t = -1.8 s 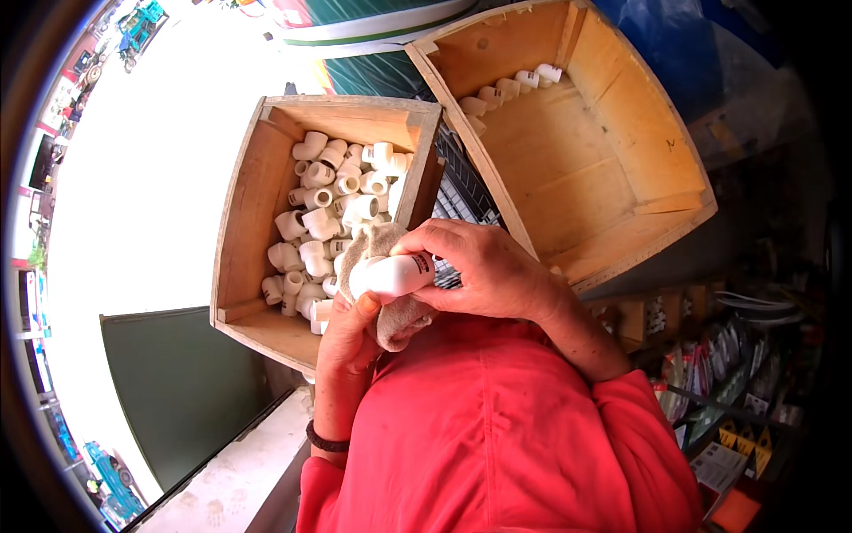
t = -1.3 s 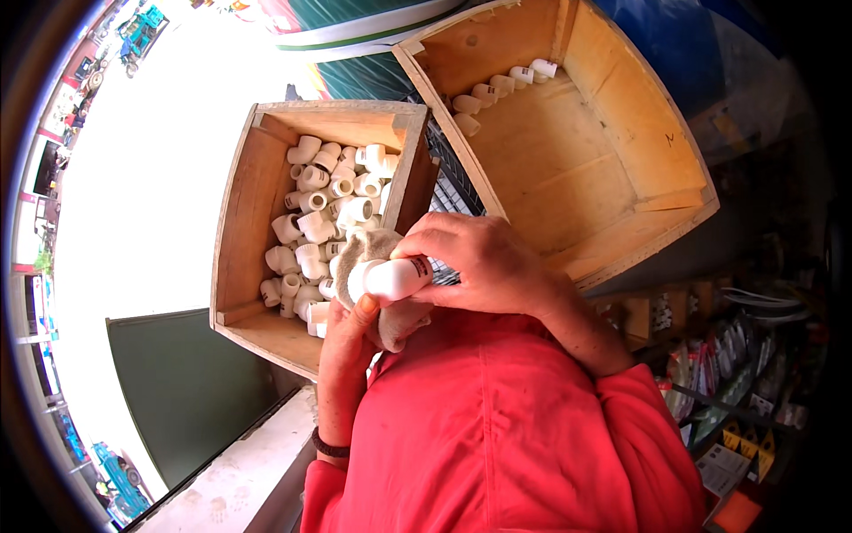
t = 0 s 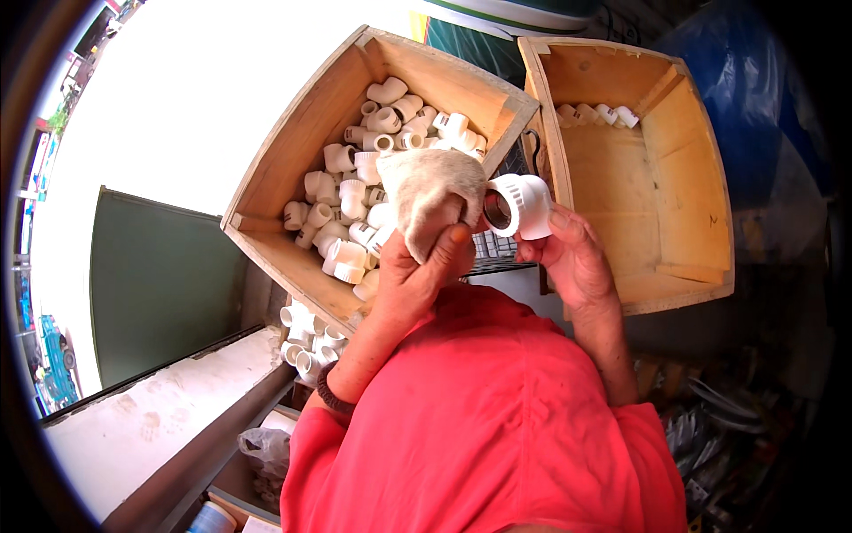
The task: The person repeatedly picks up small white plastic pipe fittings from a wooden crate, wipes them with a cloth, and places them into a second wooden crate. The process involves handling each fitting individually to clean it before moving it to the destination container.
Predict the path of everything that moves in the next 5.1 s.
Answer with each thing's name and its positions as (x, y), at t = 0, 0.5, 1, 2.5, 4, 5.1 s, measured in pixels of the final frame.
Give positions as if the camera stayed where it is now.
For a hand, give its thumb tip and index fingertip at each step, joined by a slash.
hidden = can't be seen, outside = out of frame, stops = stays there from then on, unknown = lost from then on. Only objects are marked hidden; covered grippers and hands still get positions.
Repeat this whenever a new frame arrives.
beige wiping cloth: (433, 193) (439, 197) (447, 253) (444, 223) (519, 368) (501, 351)
white plastic elbow fitting: (519, 207) (504, 228) (493, 234) (525, 183) (579, 163) (613, 164)
left hand: (455, 233)/(460, 207) (465, 231)/(465, 223) (451, 233)/(469, 234) (462, 268)/(448, 256) outside/(601, 528) (566, 528)/(611, 532)
right hand: (558, 216)/(522, 208) (533, 237)/(500, 228) (512, 257)/(506, 225) (543, 215)/(542, 176) (589, 197)/(595, 161) (622, 196)/(626, 166)

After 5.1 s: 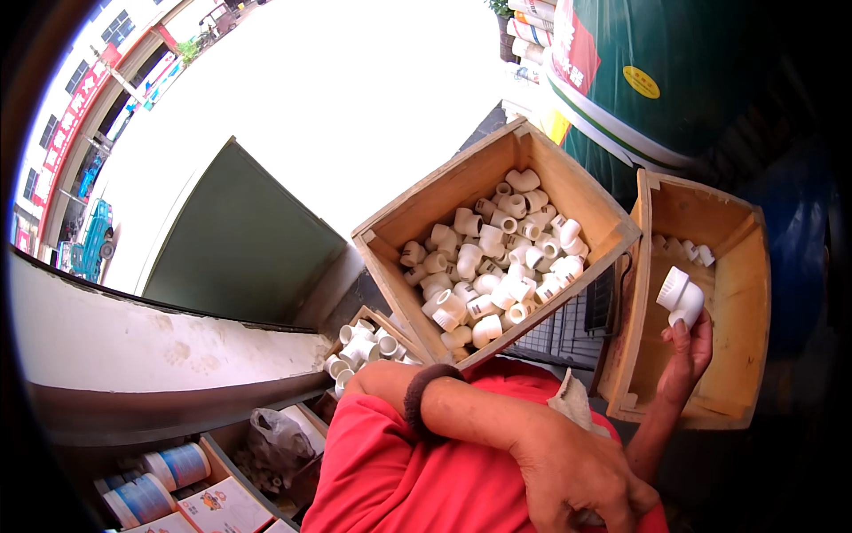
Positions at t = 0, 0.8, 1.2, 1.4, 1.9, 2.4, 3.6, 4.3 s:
beige wiping cloth: (572, 402) (533, 313) (537, 313) (535, 313) (532, 314) (528, 314) (405, 283) (419, 282)
white plastic elbow fitting: (682, 296) (716, 278) (684, 277) (672, 275) (653, 266) (648, 264) hidden hidden
left hand: outside (526, 317)/(541, 301) (529, 316)/(534, 307) (525, 317)/(531, 307) (521, 318)/(526, 305) (511, 323)/(515, 297) (363, 280)/(388, 257) (383, 276)/(405, 256)
right hand: (680, 323)/(690, 300) (717, 301)/(727, 279) (686, 289)/(692, 274) (670, 287)/(676, 273) (653, 276)/(662, 264) (646, 274)/(655, 265) (686, 272)/(690, 261) (525, 294)/(533, 283)

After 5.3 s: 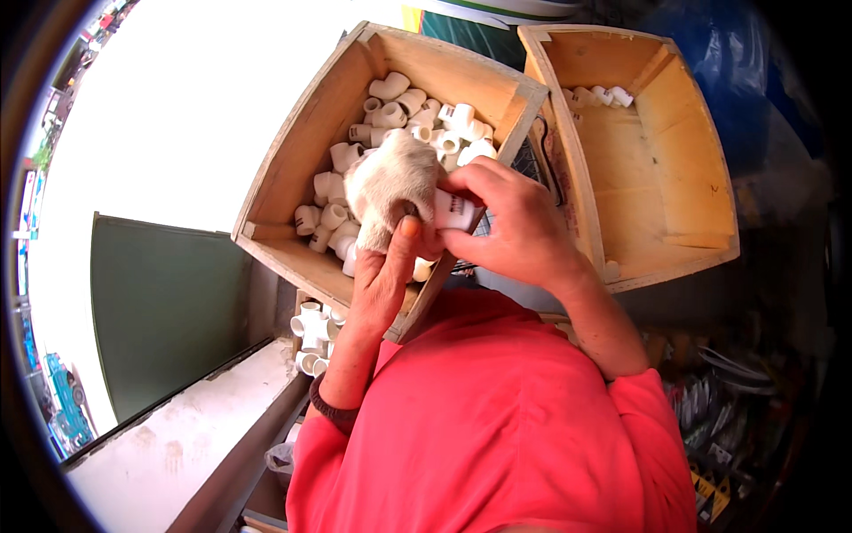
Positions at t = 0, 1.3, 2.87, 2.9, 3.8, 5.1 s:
beige wiping cloth: (393, 187) (470, 247) (487, 206) (487, 206) (492, 214) (500, 186)
white plastic elbow fitting: (451, 209) (544, 183) (535, 233) (534, 233) (524, 259) (522, 225)
left hand: (409, 226)/(424, 212) (463, 208)/(482, 211) (518, 240)/(513, 215) (519, 236)/(514, 210) (506, 244)/(508, 232) (514, 264)/(495, 221)
right hand: (455, 227)/(457, 191) (574, 200)/(541, 173) (527, 241)/(542, 209) (527, 241)/(542, 209) (514, 261)/(525, 222) (519, 241)/(534, 205)

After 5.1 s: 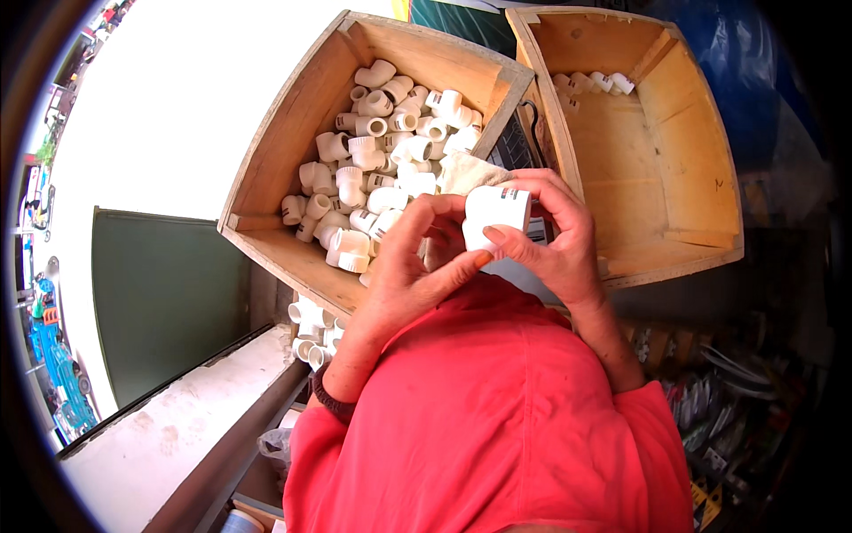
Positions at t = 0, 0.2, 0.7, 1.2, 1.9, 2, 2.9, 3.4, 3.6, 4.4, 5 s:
beige wiping cloth: (471, 175) (470, 179) (514, 194) (485, 220) (499, 219) (503, 205) (499, 211) (502, 214) (500, 193) (484, 183) (486, 204)
white plastic elbow fitting: (495, 217) (494, 222) (456, 210) (457, 236) (471, 243) (486, 254) (472, 238) (466, 222) (459, 229) (492, 224) (554, 166)
left hand: (486, 258)/(468, 212) (493, 259)/(478, 213) (471, 240)/(441, 211) (481, 261)/(450, 225) (472, 266)/(449, 220) (475, 269)/(455, 222) (474, 259)/(457, 213) (469, 252)/(450, 205) (460, 263)/(453, 206) (485, 251)/(475, 209) (454, 218)/(443, 175)
right hand: (490, 234)/(509, 195) (488, 239)/(504, 194) (545, 227)/(542, 193) (489, 240)/(478, 201) (520, 197)/(484, 197) (529, 185)/(490, 182) (512, 188)/(484, 187) (513, 184)/(487, 183) (520, 173)/(497, 168) (506, 238)/(512, 193) (592, 163)/(554, 148)

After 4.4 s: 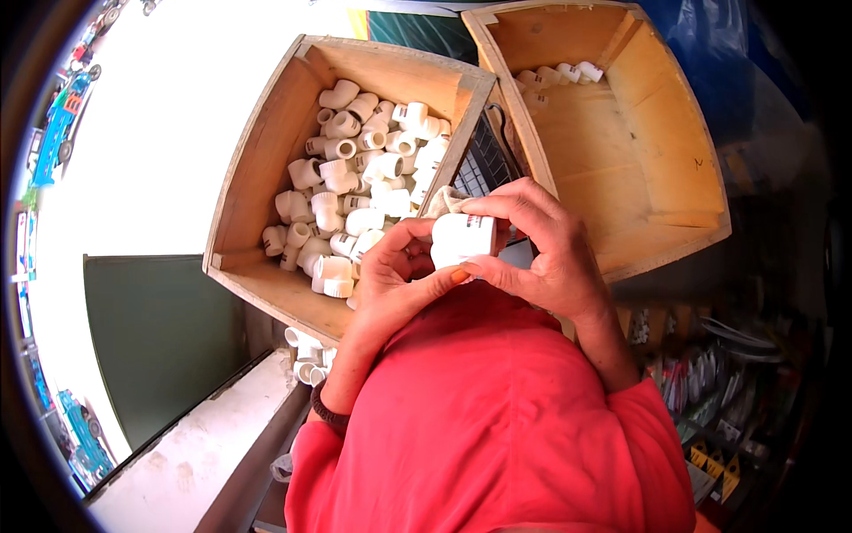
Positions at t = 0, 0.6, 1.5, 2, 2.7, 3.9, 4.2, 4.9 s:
beige wiping cloth: (450, 203) (456, 221) (429, 220) (454, 288) (430, 247) stops
white plastic elbow fitting: (463, 241) (522, 171) (471, 203) (451, 211) (593, 81) (567, 102) (559, 98) (553, 95)
left hand: (461, 269)/(447, 227) (424, 241)/(409, 197) (416, 222)/(421, 192) (421, 231)/(439, 221) (392, 227)/(403, 216) (392, 239)/(394, 227) stops
right hand: (479, 255)/(479, 209) (561, 163)/(521, 152) (514, 196)/(484, 176) (483, 226)/(478, 183) (605, 94)/(600, 62) (573, 114)/(575, 100) (560, 110)/(564, 99) (555, 109)/(556, 92)

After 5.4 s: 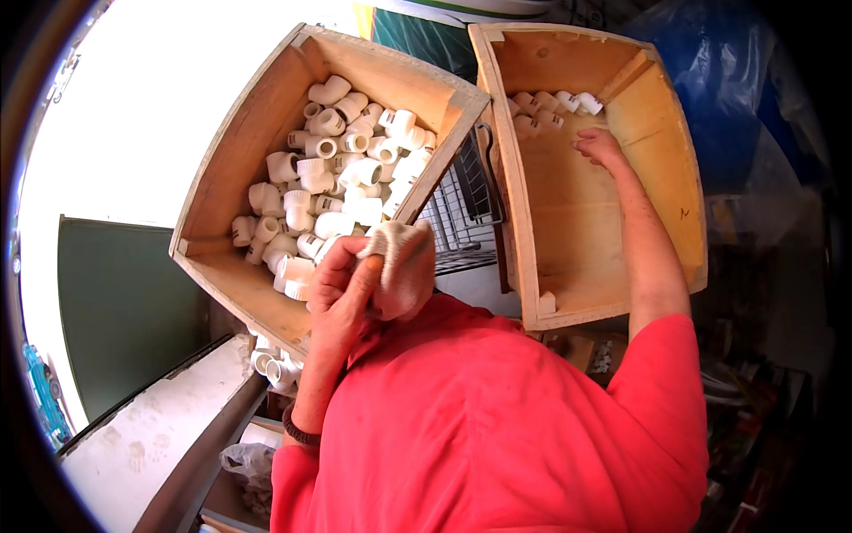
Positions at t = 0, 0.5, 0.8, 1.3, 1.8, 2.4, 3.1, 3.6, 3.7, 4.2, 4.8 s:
beige wiping cloth: (399, 266) (445, 332) (424, 329) (391, 333) (371, 340) (238, 307) (307, 250) (305, 281) (305, 282) (324, 281) (323, 273)
white plastic elbow fitting: (294, 277) (294, 277) (294, 277) (294, 277) (289, 286) (266, 207) (317, 287) (305, 285) (308, 284) (324, 285) (315, 271)
left hand: (372, 260)/(376, 247) (427, 337)/(430, 324) (417, 344)/(412, 340) (381, 359)/(378, 344) (367, 353)/(372, 341) (167, 328)/(170, 302) (303, 265)/(304, 228) (269, 245)/(290, 232) (273, 241)/(296, 227) (296, 247)/(320, 232) (297, 241)/(339, 219)
right hand: (572, 144)/(580, 136) (548, 120)/(544, 100) (393, 194)/(382, 167) (321, 275)/(317, 250) (309, 290)/(299, 257) (293, 224)/(291, 177) (342, 283)/(330, 233) (347, 295)/(344, 246) (352, 292)/(347, 244) (371, 292)/(357, 247) (358, 267)/(350, 212)

